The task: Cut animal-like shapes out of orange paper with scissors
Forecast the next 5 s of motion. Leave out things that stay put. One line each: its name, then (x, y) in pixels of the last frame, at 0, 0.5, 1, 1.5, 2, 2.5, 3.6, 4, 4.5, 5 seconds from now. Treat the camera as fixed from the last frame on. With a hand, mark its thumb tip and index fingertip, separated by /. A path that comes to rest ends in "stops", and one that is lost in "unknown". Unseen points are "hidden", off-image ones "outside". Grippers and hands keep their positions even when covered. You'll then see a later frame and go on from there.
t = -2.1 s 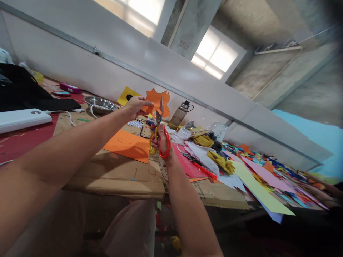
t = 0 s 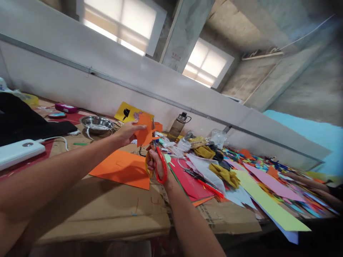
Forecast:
orange paper cutout: (146, 129) (143, 130) (144, 131) (140, 126) (142, 129) (143, 130) (141, 133) stops
red and yellow handled scissors: (155, 152) (152, 153) (154, 153) (149, 147) (151, 149) stops
right hand: (148, 150)/(148, 150) (147, 149)/(145, 151) (147, 149)/(146, 156) (145, 143)/(141, 152) (145, 146)/(144, 153) (149, 143)/(146, 155) (147, 146)/(145, 155) (147, 145)/(144, 153) (148, 146)/(147, 158) (150, 144)/(148, 157)

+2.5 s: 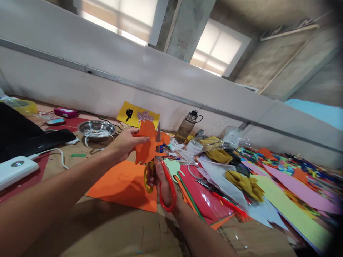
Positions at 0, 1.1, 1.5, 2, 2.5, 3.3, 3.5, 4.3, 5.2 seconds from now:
orange paper cutout: (147, 142) (145, 145) (144, 146) (144, 146) (143, 147) (144, 149) (144, 149) (145, 150) (146, 153)
left hand: (154, 140)/(152, 135) (150, 138)/(149, 134) (152, 140)/(150, 135) (151, 141)/(150, 135) (151, 141)/(150, 135) (151, 142)/(150, 139) (151, 143)/(151, 140) (151, 143)/(150, 140) (154, 141)/(151, 143)

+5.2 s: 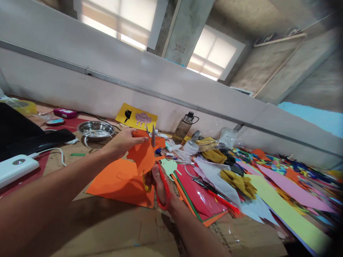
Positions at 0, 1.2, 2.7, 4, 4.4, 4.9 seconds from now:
right hand: (152, 164)/(150, 176) (151, 164)/(150, 175) (150, 176)/(151, 176) stops

